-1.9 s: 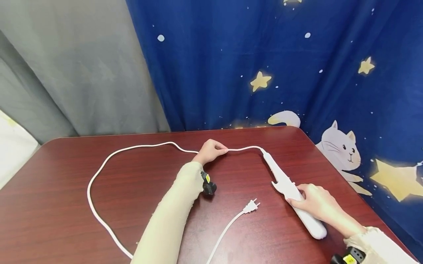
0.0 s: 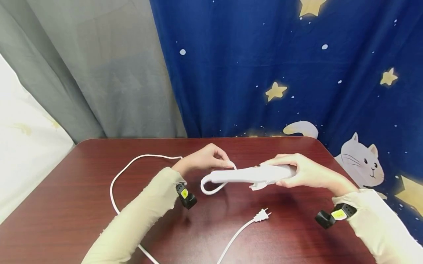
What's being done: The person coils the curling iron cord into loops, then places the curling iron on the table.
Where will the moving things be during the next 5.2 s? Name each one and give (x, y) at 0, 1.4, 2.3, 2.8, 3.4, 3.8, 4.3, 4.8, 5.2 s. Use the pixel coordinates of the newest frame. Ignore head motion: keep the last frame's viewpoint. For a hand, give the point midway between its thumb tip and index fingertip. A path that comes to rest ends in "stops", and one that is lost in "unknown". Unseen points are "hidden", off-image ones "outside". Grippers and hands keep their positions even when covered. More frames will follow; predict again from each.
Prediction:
white curling iron with power cord: (258, 175) (256, 155) (249, 174) (248, 194) (247, 192) (248, 186) (255, 161) (253, 160) (250, 164)
left hand: (226, 168) (209, 168) (206, 175) (202, 162) (209, 149) (218, 148) (226, 166) (228, 170) (223, 152)
right hand: (266, 176) (266, 160) (262, 177) (259, 195) (257, 192) (257, 187) (263, 168) (263, 166) (261, 165)

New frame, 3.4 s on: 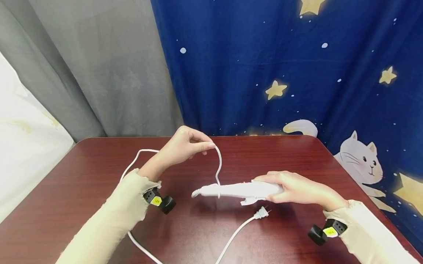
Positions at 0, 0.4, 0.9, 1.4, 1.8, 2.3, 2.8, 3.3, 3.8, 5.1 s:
white curling iron with power cord: (248, 190) (248, 184) (255, 159) (253, 158) (250, 162) (261, 145) (274, 135) (265, 146) (253, 180) (248, 182)
left hand: (210, 147) (219, 146) (227, 164) (229, 167) (224, 150) (226, 181) (204, 166) (196, 165) (197, 156) (227, 149)
right hand: (258, 190) (257, 185) (264, 166) (263, 164) (261, 163) (271, 153) (283, 145) (278, 155) (267, 184) (253, 185)

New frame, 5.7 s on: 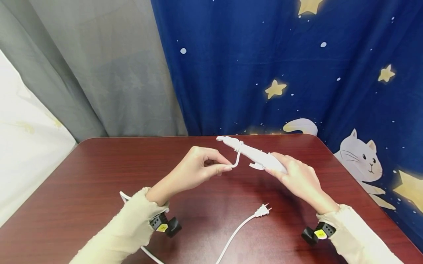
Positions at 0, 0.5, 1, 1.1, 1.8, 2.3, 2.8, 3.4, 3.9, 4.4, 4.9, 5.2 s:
white curling iron with power cord: (260, 158) (268, 145) (271, 142) (270, 143) (254, 163) (249, 179) (247, 193) (245, 203) (247, 189) (261, 160) (268, 147) (264, 149)
left hand: (227, 170) (216, 174) (207, 167) (208, 167) (209, 170) (206, 161) (199, 162) (209, 152) (217, 152) (226, 167) (226, 176) (218, 175)
right hand: (265, 161) (276, 152) (280, 149) (277, 151) (265, 169) (259, 183) (256, 195) (253, 203) (254, 190) (268, 165) (278, 153) (274, 156)

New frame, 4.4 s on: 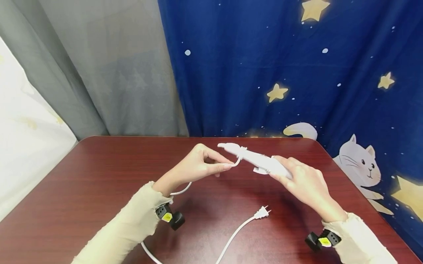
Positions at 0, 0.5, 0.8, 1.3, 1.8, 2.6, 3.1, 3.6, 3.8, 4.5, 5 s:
white curling iron with power cord: (263, 162) (270, 149) (266, 151) (254, 165) (253, 175) (246, 201) (245, 203) (244, 193) (246, 185) (263, 159) (264, 152)
left hand: (228, 167) (228, 176) (220, 176) (220, 172) (214, 166) (203, 153) (205, 145) (218, 154) (223, 156) (237, 171) (232, 171)
right hand: (269, 167) (279, 155) (276, 158) (267, 172) (266, 180) (258, 200) (253, 203) (251, 194) (251, 186) (267, 164) (271, 158)

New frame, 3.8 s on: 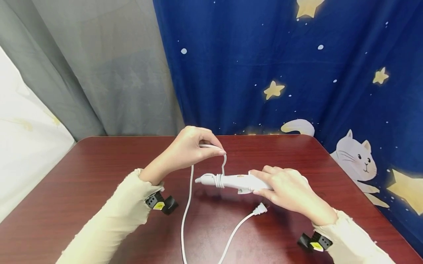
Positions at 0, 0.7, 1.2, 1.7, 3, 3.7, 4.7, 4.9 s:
white curling iron with power cord: (243, 182) (259, 156) (261, 149) (267, 145) (251, 167) (246, 189) (245, 192) (245, 184)
left hand: (220, 154) (234, 168) (229, 168) (213, 180) (215, 171) (205, 155) (212, 160) (217, 168)
right hand: (249, 183) (264, 160) (268, 155) (274, 151) (263, 171) (258, 190) (251, 192) (250, 185)

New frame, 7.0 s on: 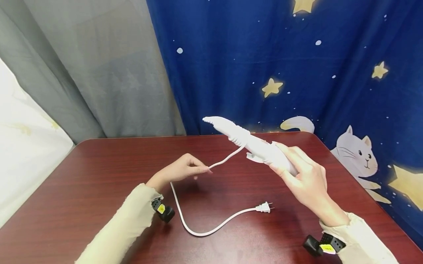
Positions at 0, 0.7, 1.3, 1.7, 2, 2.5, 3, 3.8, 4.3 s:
white curling iron with power cord: (260, 148) (246, 166) (238, 197) (241, 199) (246, 188) (251, 177) (253, 170) (249, 164) (254, 156)
right hand: (270, 155) (257, 171) (246, 196) (249, 198) (254, 188) (259, 180) (261, 173) (256, 168) (263, 160)

